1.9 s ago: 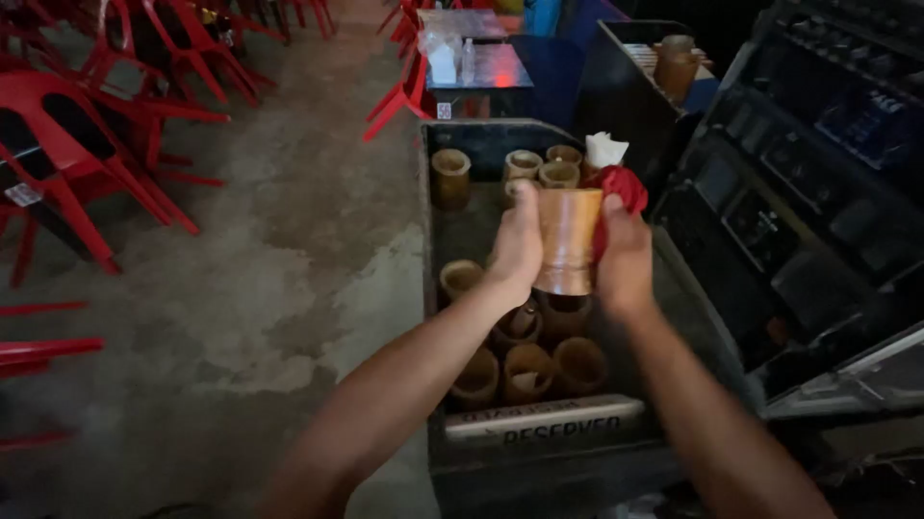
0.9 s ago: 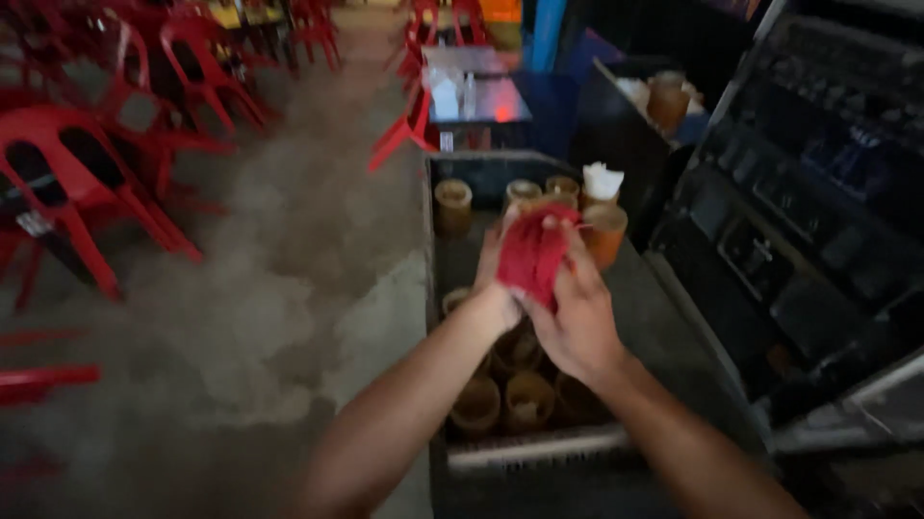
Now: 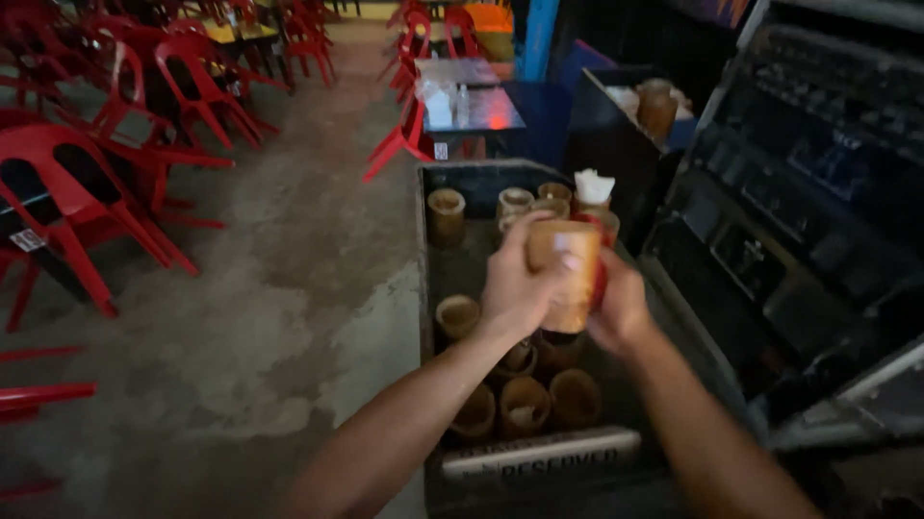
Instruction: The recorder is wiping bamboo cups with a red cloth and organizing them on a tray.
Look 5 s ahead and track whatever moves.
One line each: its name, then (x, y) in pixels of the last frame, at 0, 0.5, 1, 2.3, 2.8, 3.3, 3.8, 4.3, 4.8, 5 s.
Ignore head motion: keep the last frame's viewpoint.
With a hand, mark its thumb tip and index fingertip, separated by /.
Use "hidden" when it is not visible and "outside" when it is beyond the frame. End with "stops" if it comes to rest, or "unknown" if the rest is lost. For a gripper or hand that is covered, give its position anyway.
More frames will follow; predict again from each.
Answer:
red cloth: (598, 267) (564, 256) (773, 250) (689, 239) (685, 242) (614, 236) (562, 230) (576, 241) (581, 241) (581, 249)
tan ringed bamboo cup: (564, 274) (535, 242) (617, 274) (608, 381) stops
wide orange bamboo cup: (605, 229) (605, 229) hidden (604, 241) (595, 250) (563, 265) (525, 290) (530, 288) (536, 287) (525, 276)
left hand: (577, 253)/(551, 214) (519, 220)/(517, 216) (628, 299)/(611, 206) (598, 250)/(595, 250) (617, 219)/(596, 223) (570, 205)/(549, 182) (519, 226)/(518, 231) (510, 231)/(515, 245) (500, 231)/(516, 240) (477, 213)/(500, 226)
right hand: (594, 252)/(569, 243) (554, 272)/(556, 255) (759, 249)/(754, 246) (672, 241)/(696, 229) (664, 246)/(701, 237) (627, 224)/(610, 212) (561, 222)/(563, 227) (575, 227)/(566, 235) (577, 231)/(559, 234) (559, 253)/(550, 226)

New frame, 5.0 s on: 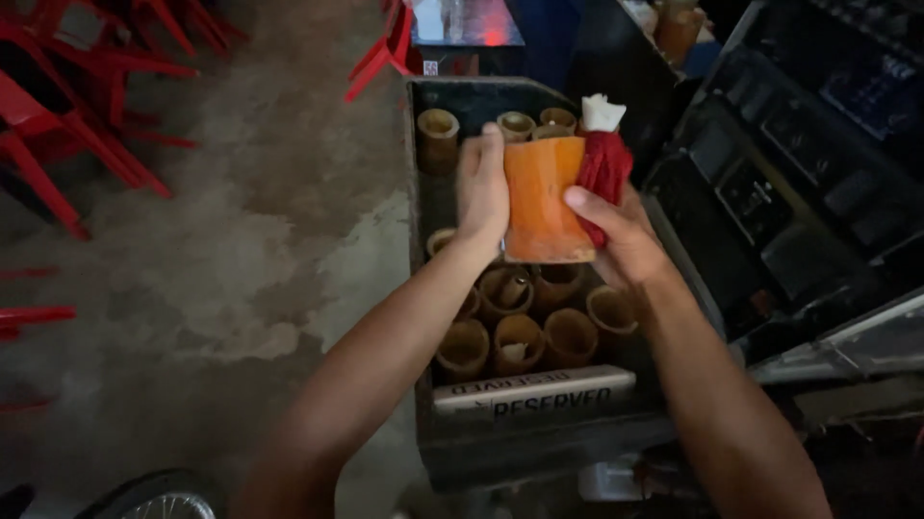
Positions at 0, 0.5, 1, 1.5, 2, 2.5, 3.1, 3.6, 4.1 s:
red cloth: (603, 176) (617, 166) (630, 162) (611, 174) (626, 166) (578, 167) (570, 170) (636, 183) (627, 203)
wide orange bamboo cup: (547, 200) (560, 202) (571, 204) (558, 202) (560, 205) (524, 209) (522, 198) (533, 193) (562, 212)
left hand: (488, 130)/(510, 148) (530, 148)/(536, 158) (549, 156)/(541, 162) (541, 154)/(530, 153) (547, 157)/(542, 151) (485, 146)/(542, 154) (478, 139)/(532, 160) (470, 140)/(522, 158) (502, 148)/(552, 159)
right hand: (581, 178)/(569, 150) (608, 160)/(593, 164) (616, 159)/(607, 166) (589, 185)/(595, 175) (606, 172)/(603, 167) (552, 190)/(573, 153) (551, 190)/(584, 149) (636, 183)/(620, 184) (657, 152)/(626, 160)

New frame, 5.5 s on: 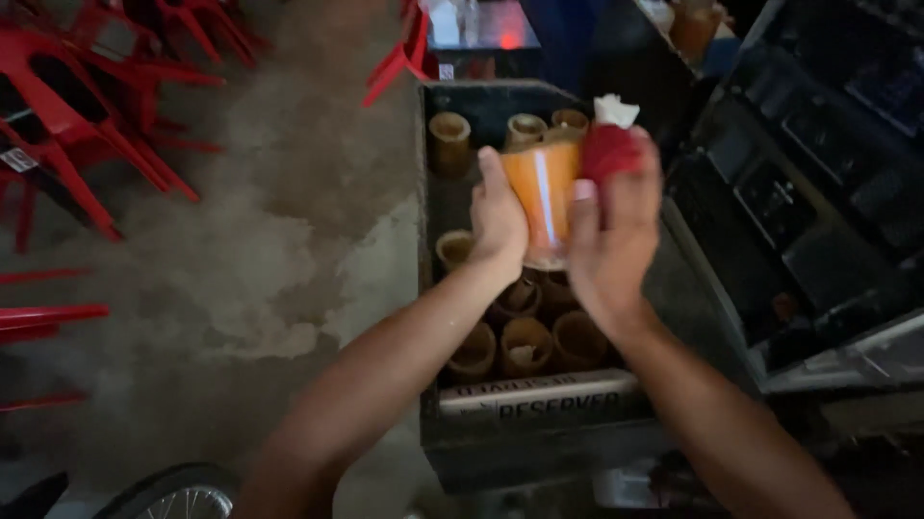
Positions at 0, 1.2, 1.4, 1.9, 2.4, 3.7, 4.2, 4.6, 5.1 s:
red cloth: (609, 159) (565, 188) (623, 159) (639, 154) (651, 158) (633, 157) (680, 151) (653, 161) (591, 179)
wide orange bamboo cup: (543, 200) (536, 196) (558, 205) (568, 202) (570, 204) (566, 187) (568, 180) (567, 202) (552, 201)
left hand: (483, 151)/(528, 175) (492, 158)/(537, 169) (507, 162)/(546, 173) (517, 157)/(552, 171) (518, 154)/(562, 170) (525, 157)/(554, 170) (513, 149)/(565, 151) (567, 177)/(539, 152) (533, 159)/(543, 144)
right hand: (592, 176)/(603, 166) (555, 196)/(584, 156) (600, 165)/(619, 141) (620, 162)/(634, 130) (635, 166)/(661, 125) (619, 184)/(637, 135) (637, 175)/(645, 135) (619, 189)/(636, 159) (573, 210)/(584, 169)

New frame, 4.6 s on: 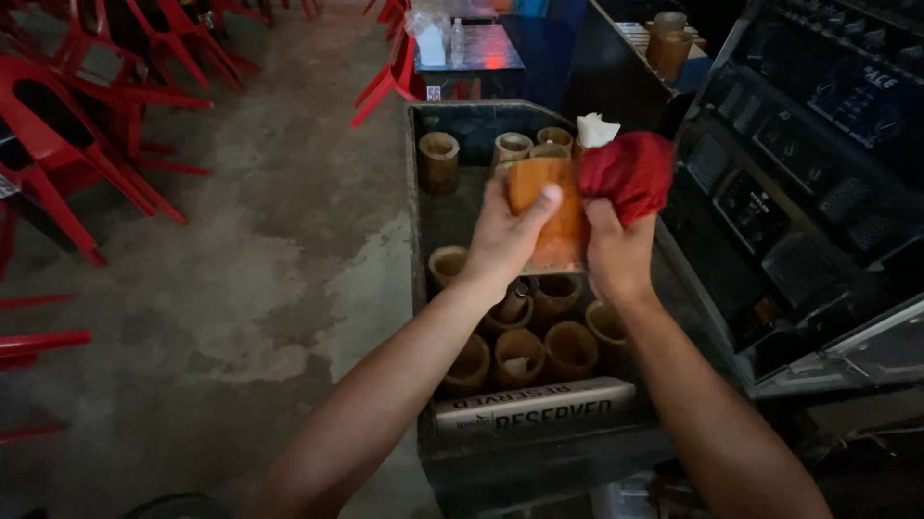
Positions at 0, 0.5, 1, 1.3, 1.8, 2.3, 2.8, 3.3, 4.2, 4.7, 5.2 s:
red cloth: (628, 173) (569, 192) (571, 178) (644, 181) (601, 199) (562, 216) (577, 194) (594, 187) (634, 184) (633, 192) (769, 200)
wide orange bamboo cup: (549, 215) (530, 213) (536, 209) (568, 222) (547, 225) (521, 202) (516, 209) (527, 224) (598, 225) (512, 165) (659, 224)
left hand: (547, 190)/(520, 167) (514, 175)/(524, 159) (520, 175)/(526, 159) (554, 199)/(548, 160) (535, 192)/(549, 183) (523, 172)/(527, 179) (519, 174)/(523, 174) (518, 181)/(517, 177) (594, 262)/(561, 159) (525, 179)/(461, 114) (663, 236)/(651, 154)
right hand: (598, 201)/(612, 172) (553, 222)/(561, 183) (578, 201)/(579, 171) (641, 185)/(641, 163) (596, 234)/(601, 188) (559, 245)/(561, 221) (575, 220)/(591, 174) (557, 205)/(590, 167) (628, 197)/(622, 175) (629, 211)/(624, 198) (747, 210)/(791, 202)

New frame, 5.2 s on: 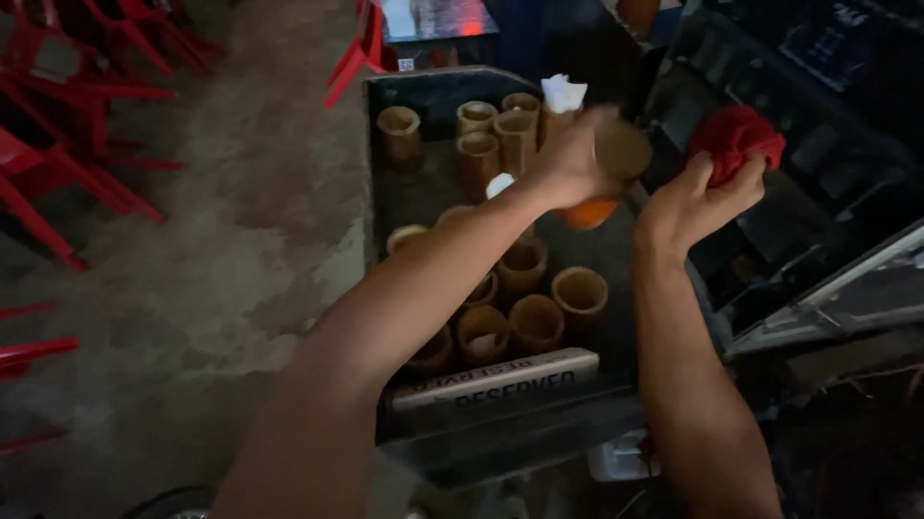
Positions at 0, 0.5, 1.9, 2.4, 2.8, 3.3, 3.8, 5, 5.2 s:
red cloth: (735, 141) (727, 134) (565, 129) (525, 140) (512, 141) (532, 131) (518, 133) (586, 148) (541, 165)
wide orange bamboo cup: (603, 173) (575, 240) (552, 243) hidden hidden hidden hidden hidden hidden
brown bamboo cup: (478, 163) (478, 163) (497, 132) (496, 181) (486, 185) (490, 177) (487, 181) (517, 169) (488, 166)
left hand: (626, 189)/(610, 102) (577, 259)/(589, 200) (524, 108)/(501, 62) (498, 114)/(485, 131) (476, 118)/(475, 133) (469, 120)/(473, 124) (470, 119)/(480, 125) (501, 139)/(509, 136) (493, 133)/(491, 127)
right hand: (713, 154)/(757, 142) (704, 151)/(748, 135) (557, 146)/(565, 122) (514, 164)/(522, 129) (504, 169)/(507, 144) (518, 156)/(525, 138) (512, 174)/(509, 165) (563, 148)/(554, 147) (525, 180)/(538, 158)

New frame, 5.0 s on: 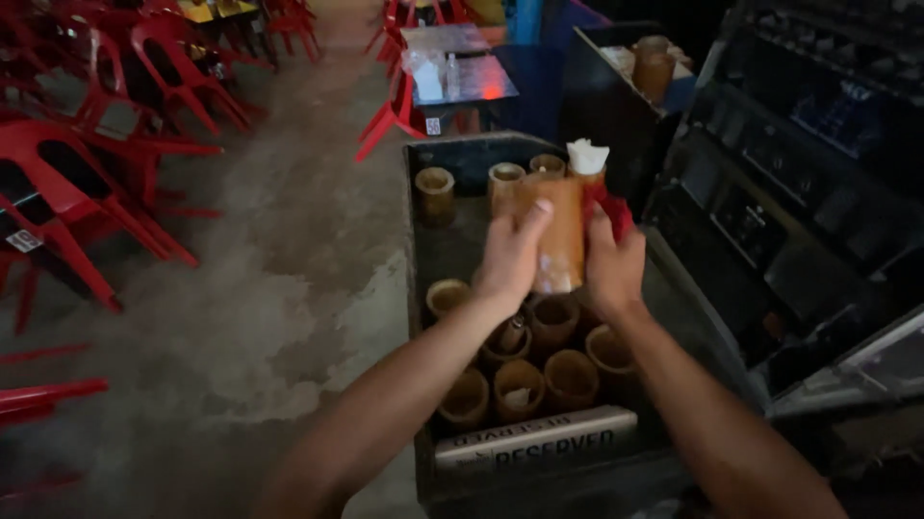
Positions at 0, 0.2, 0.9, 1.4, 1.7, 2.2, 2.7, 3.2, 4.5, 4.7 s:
red cloth: (612, 213) (573, 229) (570, 205) (585, 197) (546, 221) (575, 211) (563, 212) (584, 217) (597, 228) (620, 216)
brown bamboo cup: (553, 234) (527, 230) (529, 240) (540, 242) (530, 238) (533, 232) (530, 235) (541, 232) (551, 238) (581, 256)
left hand: (534, 205)/(538, 201) (527, 200)/(522, 192) (499, 189)/(518, 188) (506, 194)/(530, 206) (493, 191)/(526, 197) (504, 193)/(512, 197) (517, 190)/(530, 209) (515, 187)/(523, 206) (538, 191)/(517, 170) (606, 260)/(556, 184)
right hand: (591, 213)/(581, 212) (558, 243)/(569, 223) (545, 230)/(563, 197) (571, 219)/(563, 221) (525, 254)/(540, 216) (539, 237)/(559, 206) (532, 242)/(555, 209) (584, 221)/(553, 237) (594, 218)/(562, 210) (618, 219)/(596, 216)

